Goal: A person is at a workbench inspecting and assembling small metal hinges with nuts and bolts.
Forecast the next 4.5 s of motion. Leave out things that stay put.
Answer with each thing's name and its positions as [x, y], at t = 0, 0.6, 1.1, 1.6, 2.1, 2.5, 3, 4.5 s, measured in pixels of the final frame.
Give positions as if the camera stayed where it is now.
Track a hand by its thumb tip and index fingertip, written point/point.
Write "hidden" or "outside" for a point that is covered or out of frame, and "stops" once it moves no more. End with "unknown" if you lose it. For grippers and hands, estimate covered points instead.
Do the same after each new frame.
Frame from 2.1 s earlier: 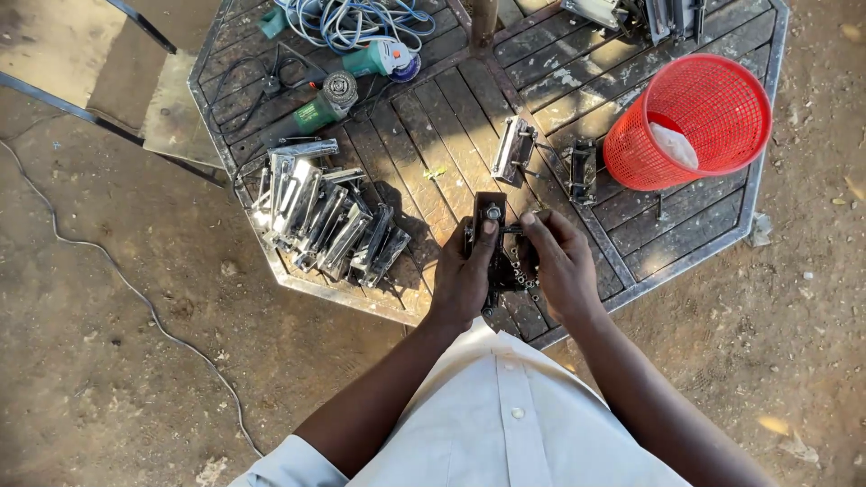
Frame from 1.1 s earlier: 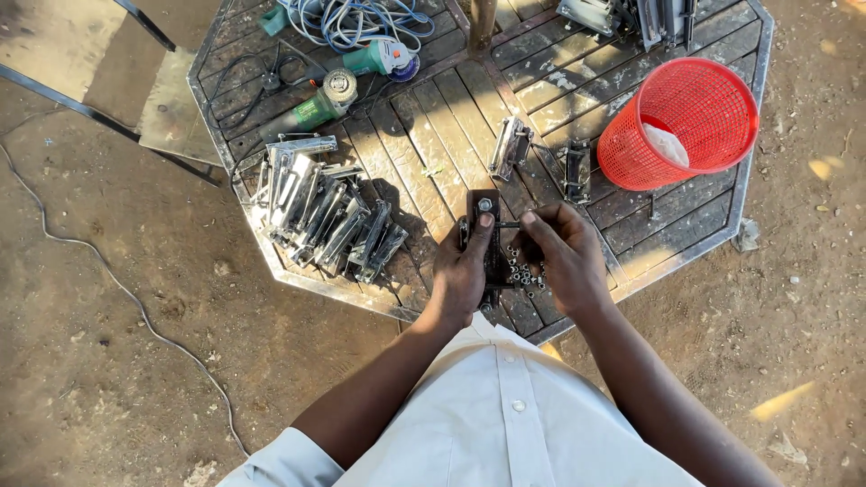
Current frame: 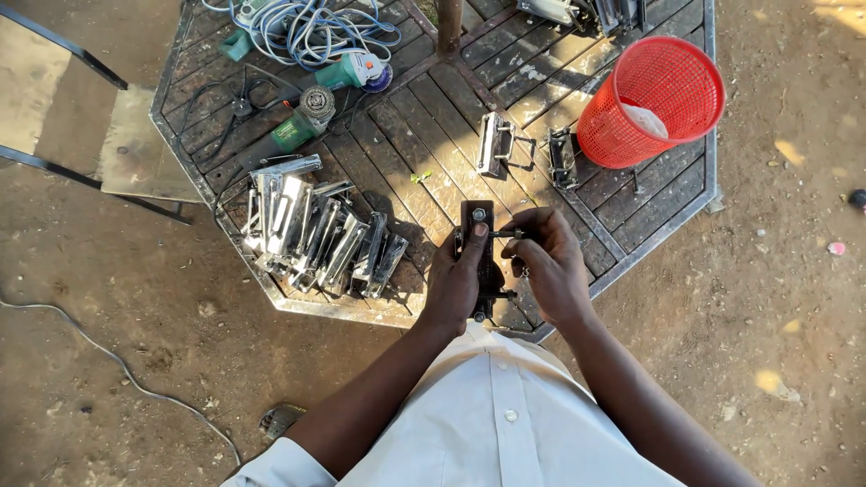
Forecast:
brown metal hinge with bolts: [480, 260] [525, 238] [542, 223] [524, 225] [517, 222] [501, 223] [504, 225] [508, 229]
left hand: [477, 222]/[482, 242] [525, 201]/[515, 209] [544, 187]/[543, 204] [516, 188]/[510, 200] [509, 179]/[491, 214] [489, 180]/[468, 218] [493, 187]/[468, 220] [497, 198]/[473, 213]
right hand: [511, 241]/[516, 221] [560, 213]/[556, 200] [580, 179]/[566, 194] [574, 197]/[560, 211] [551, 222]/[531, 205] [554, 239]/[533, 203] [549, 230]/[528, 204] [550, 239]/[540, 228]

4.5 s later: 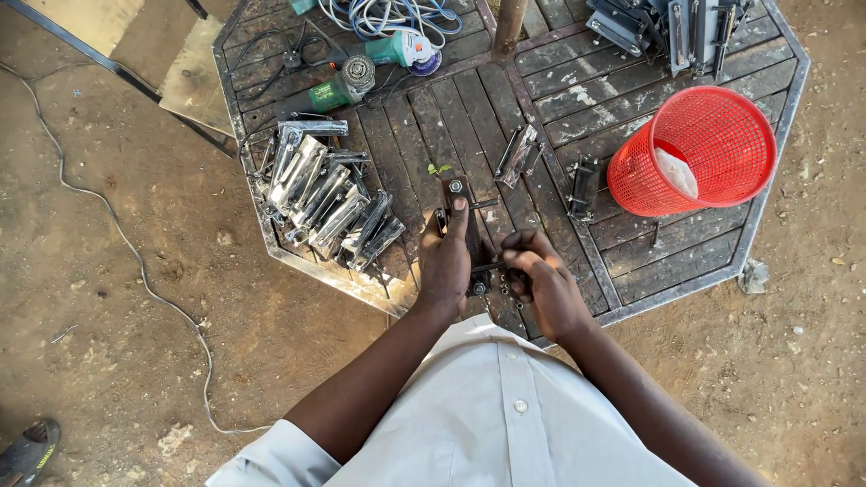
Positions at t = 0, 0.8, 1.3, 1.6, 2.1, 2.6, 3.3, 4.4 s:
brown metal hinge with bolts: [471, 237] [469, 227] [467, 229] [466, 239] [470, 245] [494, 249] [489, 271] [485, 286]
left hand: [460, 202]/[448, 213] [446, 194]/[456, 206] [439, 201]/[442, 215] [446, 207]/[446, 220] [458, 211]/[453, 227] [528, 240]/[490, 238] [449, 210]/[480, 231] [451, 222]/[459, 233]
right hand: [508, 258]/[505, 246] [510, 237]/[503, 255] [509, 259]/[509, 249] [509, 260]/[508, 253] [529, 248]/[520, 255] [538, 204]/[524, 226] [490, 222]/[481, 231] [512, 237]/[505, 224]

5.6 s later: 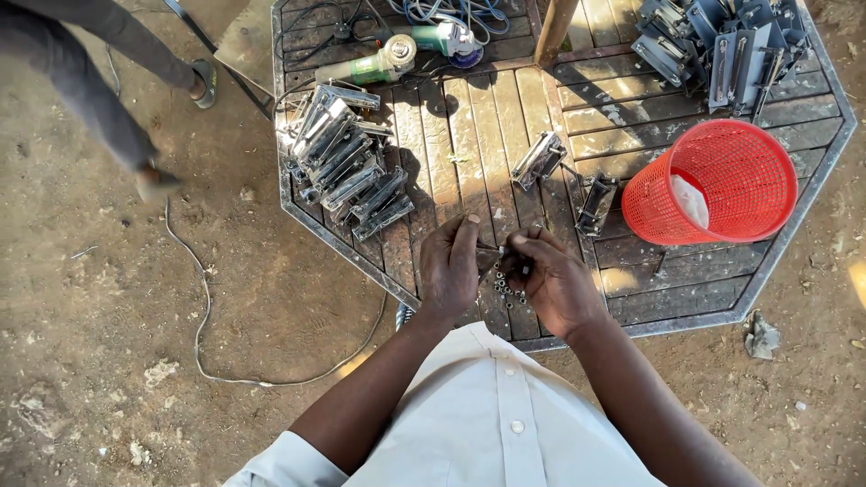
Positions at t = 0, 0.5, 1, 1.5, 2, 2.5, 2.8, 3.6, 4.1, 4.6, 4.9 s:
brown metal hinge with bolts: [479, 264] [506, 276] [497, 272] [454, 247] [428, 236] [428, 250] [420, 219] [462, 218] [466, 196] [473, 201] [467, 192]
left hand: [468, 216]/[487, 251] [493, 235]/[508, 265] [486, 229]/[503, 259] [444, 204]/[453, 241] [424, 191]/[425, 226] [423, 184]/[429, 201] [377, 163]/[426, 182] [463, 176]/[459, 188] [485, 157]/[466, 164] [488, 162]/[467, 163] [492, 161]/[472, 160]
right hand: [518, 239]/[514, 238] [529, 263]/[526, 263] [522, 249]/[519, 249] [476, 230]/[469, 236] [457, 225]/[462, 219] [474, 220]/[470, 209] [477, 229]/[465, 246] [487, 218]/[496, 202] [523, 205]/[521, 201] [505, 233]/[522, 214] [521, 216]/[525, 212]

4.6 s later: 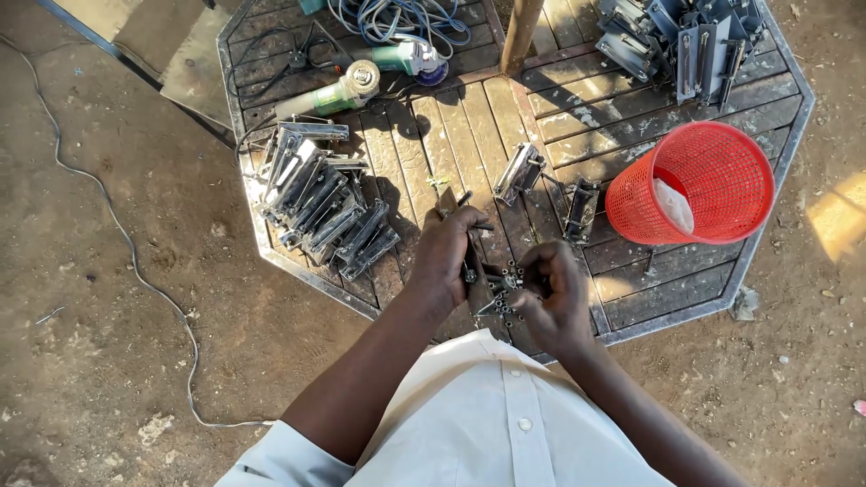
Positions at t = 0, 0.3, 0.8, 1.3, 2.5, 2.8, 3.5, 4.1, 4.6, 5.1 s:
brown metal hinge with bolts: [471, 260] [465, 254] [458, 237] [455, 242] [452, 274] [455, 277] [456, 282] [357, 213] [317, 197] [318, 203]
left hand: [482, 221]/[458, 218] [487, 221]/[464, 216] [481, 216]/[424, 195] [480, 223]/[417, 194] [472, 233]/[411, 230] [476, 238]/[419, 232] [475, 245]/[437, 240] [373, 200]/[355, 173] [355, 195]/[336, 160] [427, 279]/[405, 251]
right hand: [511, 295]/[521, 265] [523, 273]/[524, 262] [499, 274]/[496, 271] [497, 267]/[492, 274] [539, 312]/[540, 294] [539, 314]/[544, 289] [536, 311]/[536, 293] [537, 304]/[539, 292] [524, 268]/[528, 264] [496, 161]/[525, 169]

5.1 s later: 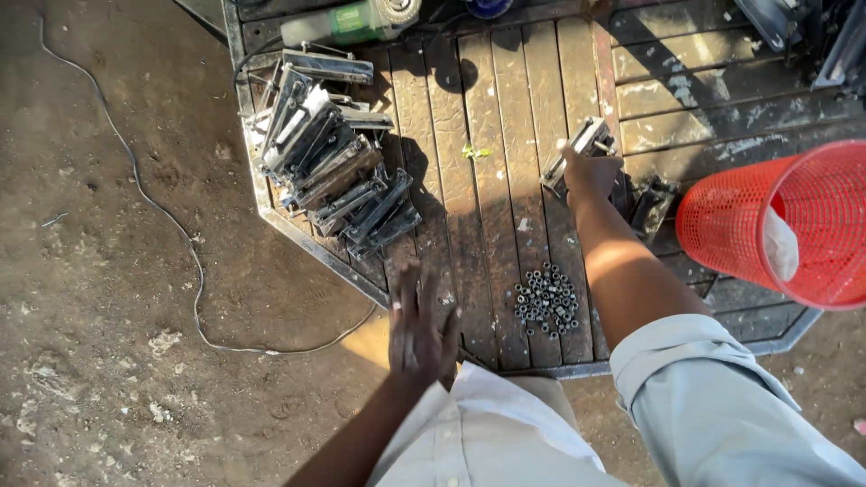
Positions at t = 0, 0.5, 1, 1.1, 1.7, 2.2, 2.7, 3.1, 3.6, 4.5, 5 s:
dark gray metal hinge with bolts: [578, 156] [521, 242] [536, 308] [520, 325] [525, 348] [524, 364] [529, 361] [541, 369] [542, 360] [540, 343] [530, 338]
left hand: [460, 309]/[439, 270] [504, 226]/[496, 211] [583, 293]/[560, 271] [546, 303]/[525, 296] [553, 332]/[546, 299] [552, 351]/[532, 302] [543, 337]/[547, 322] [581, 345]/[582, 327] [586, 338]/[579, 301] [568, 319]/[557, 288] [542, 312]/[523, 279]
right hand: [564, 146]/[598, 160] [537, 213]/[554, 205] [554, 311]/[538, 287] [533, 360]/[535, 308] [581, 316]/[586, 282] [565, 362]/[555, 314] [576, 361]/[560, 314] [597, 373]/[568, 311] [614, 335]/[585, 294] [621, 332]/[593, 298] [603, 334]/[590, 332]

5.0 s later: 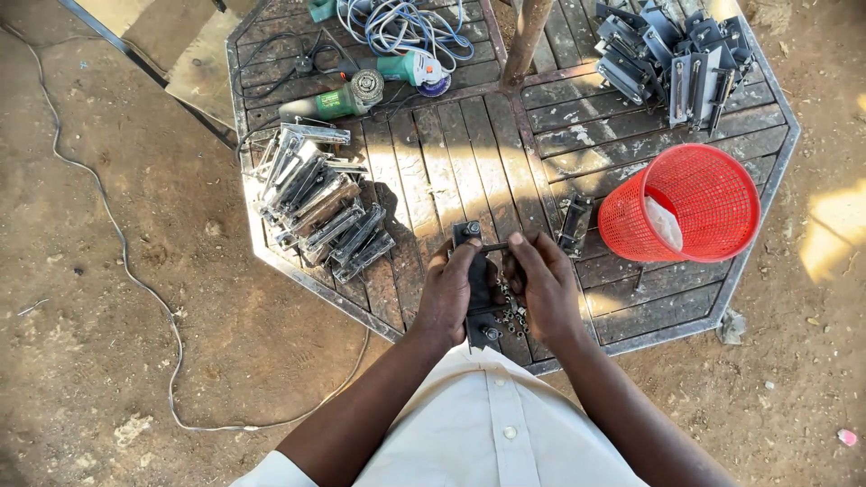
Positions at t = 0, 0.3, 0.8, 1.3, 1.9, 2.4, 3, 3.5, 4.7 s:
left hand: [475, 240]/[466, 238] [485, 243]/[476, 239] [485, 248]/[488, 250] [493, 250]/[494, 246] [495, 255]/[498, 265] [466, 243]/[481, 254] [465, 242]/[481, 259] [467, 242]/[476, 255] [468, 241]/[467, 255]
right hand: [514, 241]/[507, 245] [514, 245]/[508, 245] [531, 244]/[518, 255] [518, 257]/[521, 249] [534, 264]/[532, 257] [521, 312]/[506, 279] [530, 305]/[508, 275] [525, 280]/[517, 290] [522, 285]/[508, 280]

